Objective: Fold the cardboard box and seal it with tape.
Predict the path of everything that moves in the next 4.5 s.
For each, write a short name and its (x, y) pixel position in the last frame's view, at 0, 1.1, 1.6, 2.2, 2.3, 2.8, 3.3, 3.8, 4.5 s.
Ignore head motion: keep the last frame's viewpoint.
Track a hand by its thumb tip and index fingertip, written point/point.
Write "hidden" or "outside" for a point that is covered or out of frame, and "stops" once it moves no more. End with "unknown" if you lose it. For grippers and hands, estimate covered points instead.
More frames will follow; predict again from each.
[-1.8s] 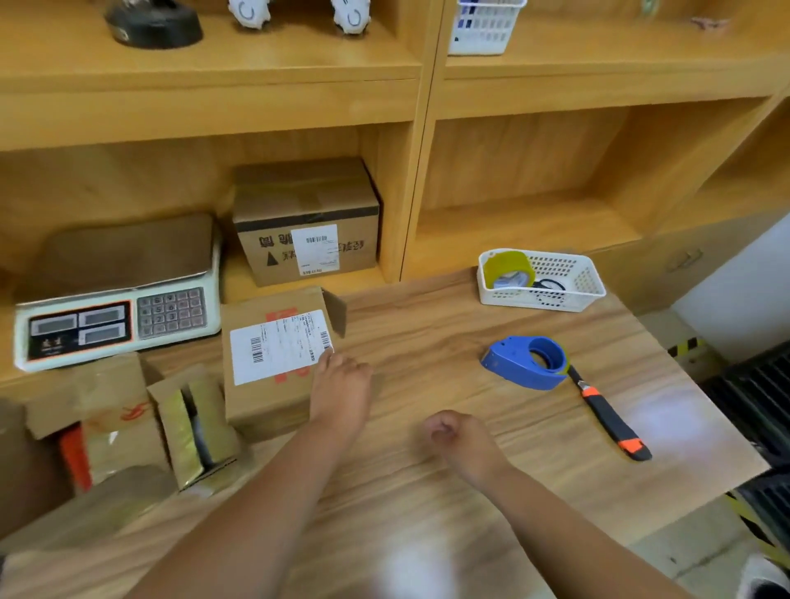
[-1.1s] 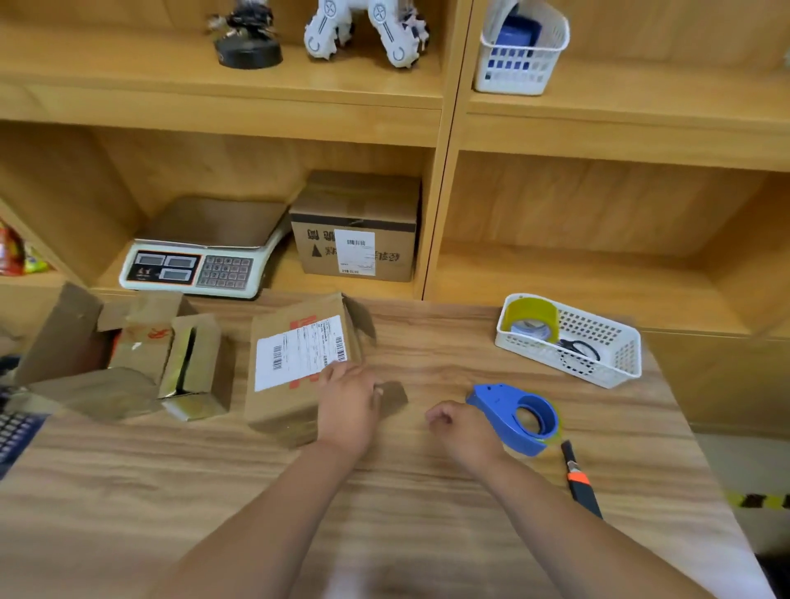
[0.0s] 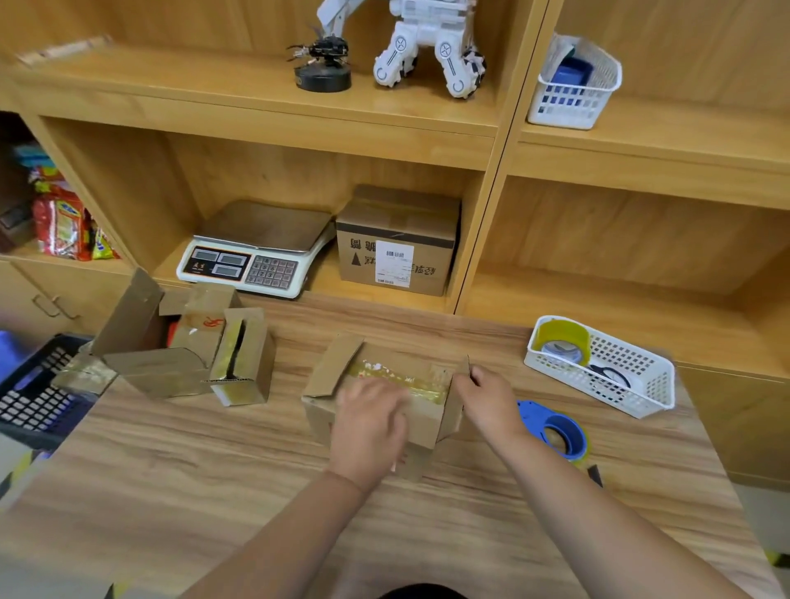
cardboard box with white label: (393, 405) (372, 414) (371, 418) (379, 414) (381, 414) (387, 415) (386, 406) (395, 403) (382, 420)
left hand: (396, 409)/(412, 396) (300, 377)/(309, 381) (304, 375)/(310, 383) (331, 394)/(326, 378) (328, 396)/(323, 374) (326, 399)/(324, 372) (322, 406)/(308, 367) (343, 395)/(353, 398) (314, 364)/(333, 370)
right hand: (460, 378)/(474, 395) (391, 434)/(404, 396) (399, 450)/(402, 414) (368, 453)/(390, 463) (371, 428)/(384, 432) (421, 402)/(430, 369) (433, 337)/(448, 357) (435, 328)/(442, 330) (440, 395)/(441, 354)

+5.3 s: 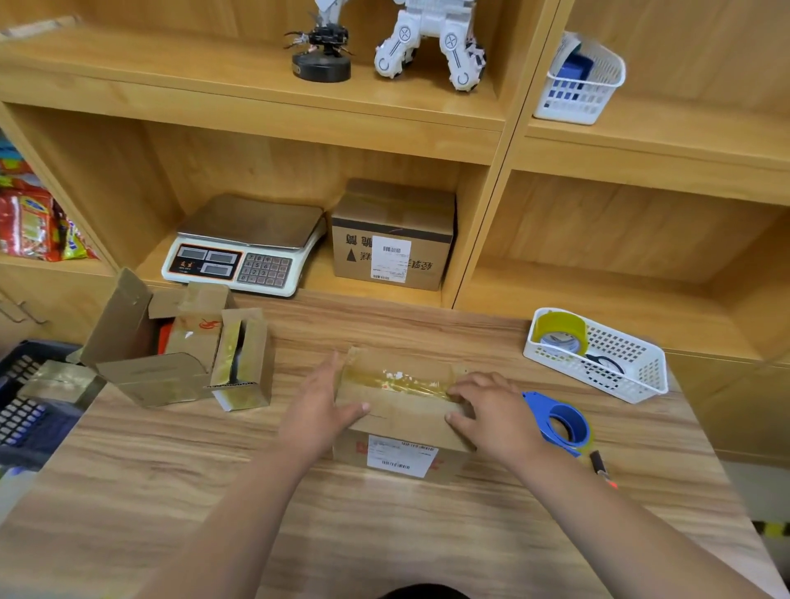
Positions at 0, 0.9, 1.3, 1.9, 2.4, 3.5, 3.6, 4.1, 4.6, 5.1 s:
cardboard box with white label: (402, 414) (396, 412) (396, 413) (404, 418) (408, 429) (460, 473) (461, 474) (455, 462) (454, 457) (449, 448)
blue tape dispenser: (558, 422) (558, 422) (558, 422) (558, 422) (558, 422) (558, 422) (558, 422) (558, 422) (545, 414) (542, 419)
left hand: (368, 401)/(331, 346) (341, 365)/(340, 355) (364, 394)/(342, 359) (369, 417)/(364, 369) (385, 378)/(357, 366) (479, 457)/(481, 385) (479, 458)/(487, 389) (460, 446)/(450, 380) (477, 425)/(445, 384) (471, 413)/(468, 373)
right hand: (443, 408)/(442, 381) (446, 400)/(452, 365) (435, 403)/(452, 362) (445, 414)/(472, 380) (418, 446)/(472, 408) (503, 438)/(526, 439) (505, 443)/(543, 447) (496, 444)/(533, 451) (547, 441)/(553, 422) (558, 433)/(557, 428)

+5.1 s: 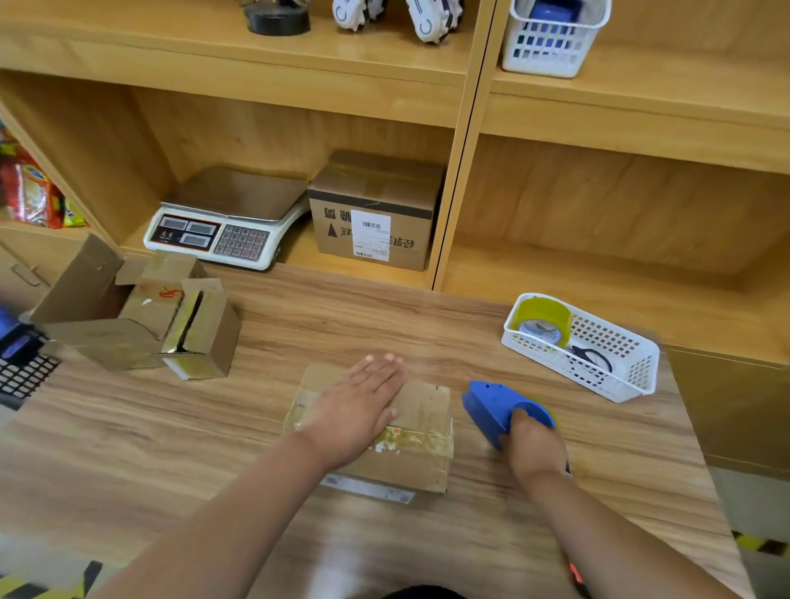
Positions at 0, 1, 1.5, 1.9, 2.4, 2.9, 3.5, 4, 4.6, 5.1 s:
blue tape dispenser: (502, 413) (450, 348) (437, 358) (435, 358) (424, 353) (432, 338) (443, 337) (421, 334) (402, 293) (452, 321)
strip of clear tape: hidden hidden hidden hidden hidden (356, 296) (347, 284) (345, 276) (381, 265) hidden
left hand: (399, 400)/(405, 357) (358, 391)/(365, 350) (379, 358)/(387, 314) (376, 330)/(383, 321) (362, 297)/(371, 308) (324, 273)/(334, 281) (288, 254)/(301, 259) (296, 237)/(308, 250) (355, 271)/(349, 274) (346, 260)/(345, 264)
right hand: (513, 429)/(514, 424) (476, 380)/(471, 359) (463, 393)/(456, 368) (469, 390)/(462, 360) (420, 403)/(444, 318) (455, 379)/(447, 318) (450, 385)/(461, 316) (429, 385)/(448, 314) (425, 353)/(461, 317) (459, 331)/(484, 302)

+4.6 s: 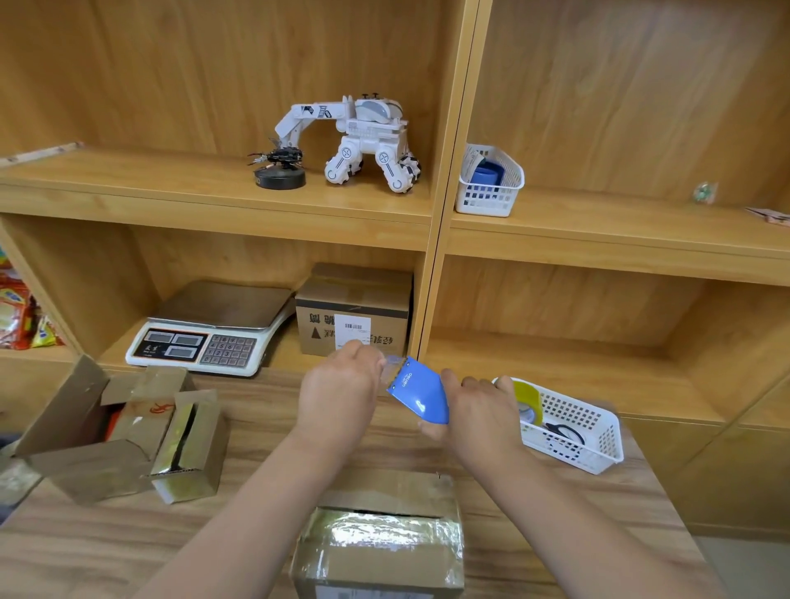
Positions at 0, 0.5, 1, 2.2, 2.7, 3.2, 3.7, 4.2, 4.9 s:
blue tape dispenser: (420, 390) (456, 408) (493, 472) (517, 465) stops
strip of clear tape: (388, 367) hidden hidden (420, 453) (414, 471) (414, 476) stops
left hand: (368, 374)/(367, 377) (363, 366)/(363, 369) (370, 373)/(370, 370) (379, 456)/(387, 452) (383, 469)/(382, 454) (379, 475)/(380, 460) (378, 474)/(380, 463) (380, 475)/(377, 472) (381, 477)/(370, 458)
right hand: (429, 441)/(455, 405) (452, 418)/(468, 390) (492, 490)/(489, 480) (447, 465)/(453, 464) (439, 480)/(454, 470) (440, 481)/(457, 476) (438, 481)/(453, 476) (438, 476)/(453, 469) (441, 475)/(452, 462)

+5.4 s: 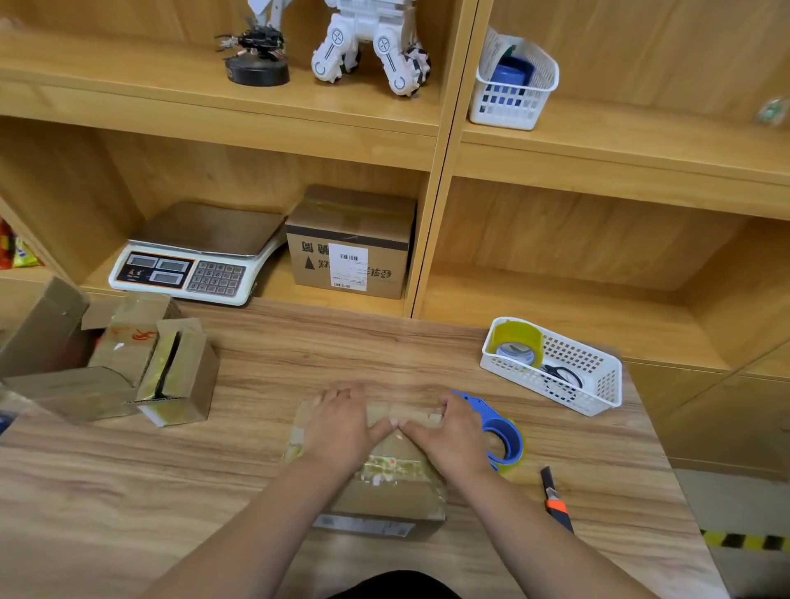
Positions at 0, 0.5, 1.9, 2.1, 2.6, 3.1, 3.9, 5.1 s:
blue tape dispenser: (494, 433) (494, 433) (494, 433) (494, 433) (494, 433) (494, 433) (494, 433) (483, 420)
left hand: (397, 413)/(362, 378) (369, 384)/(360, 367) (397, 432)/(378, 396) (396, 429)/(378, 400) (386, 399)/(370, 418) (371, 391)/(368, 402) (252, 425)/(275, 429) (294, 446)/(308, 448)
right hand: (400, 417)/(433, 407) (429, 413)/(434, 407) (427, 421)/(415, 410) (432, 418)/(424, 413) (454, 415)/(442, 414) (431, 412)/(433, 432) (453, 401)/(434, 417) (511, 440)/(493, 427)

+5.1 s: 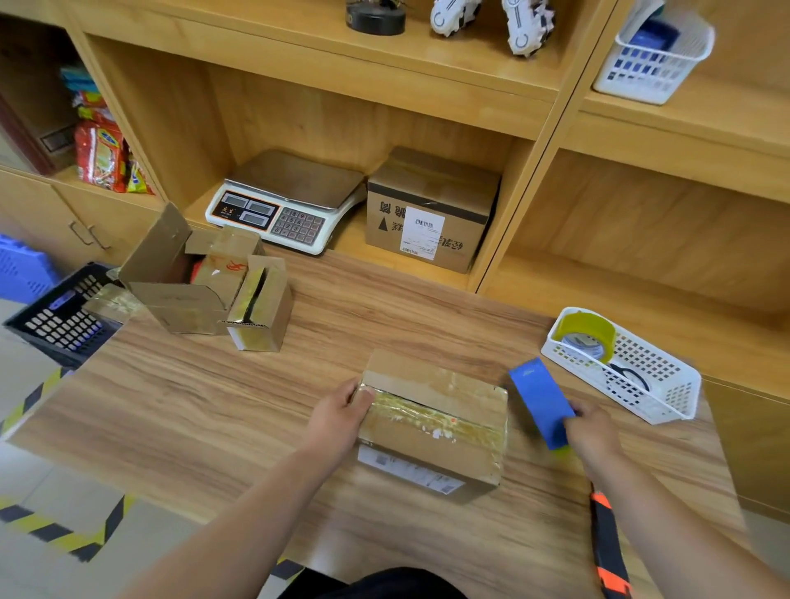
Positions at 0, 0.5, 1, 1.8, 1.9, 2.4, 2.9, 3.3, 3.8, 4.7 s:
cardboard box with white label: (432, 427) (431, 426) (426, 433) (422, 440) stops
blue tape dispenser: (543, 403) (548, 356) (477, 385) (469, 389) (467, 389) (465, 385) (463, 402) (442, 399) (434, 398) (431, 398)
left hand: (368, 386)/(379, 391) (371, 370)/(371, 377) (363, 370)/(369, 380) (412, 356)/(411, 362) (406, 352)/(405, 361) (382, 350)/(385, 356) (335, 358)/(336, 364) (327, 364)/(325, 373) (322, 369)/(318, 377) (342, 391)/(338, 405)
right hand: (570, 427)/(552, 411) (579, 342)/(572, 347) (497, 360)/(498, 376) (484, 360)/(490, 381) (472, 368)/(484, 381) (471, 426)/(473, 369) (469, 435)/(474, 390) (447, 425)/(456, 382) (439, 423)/(449, 382) (431, 423)/(443, 378)

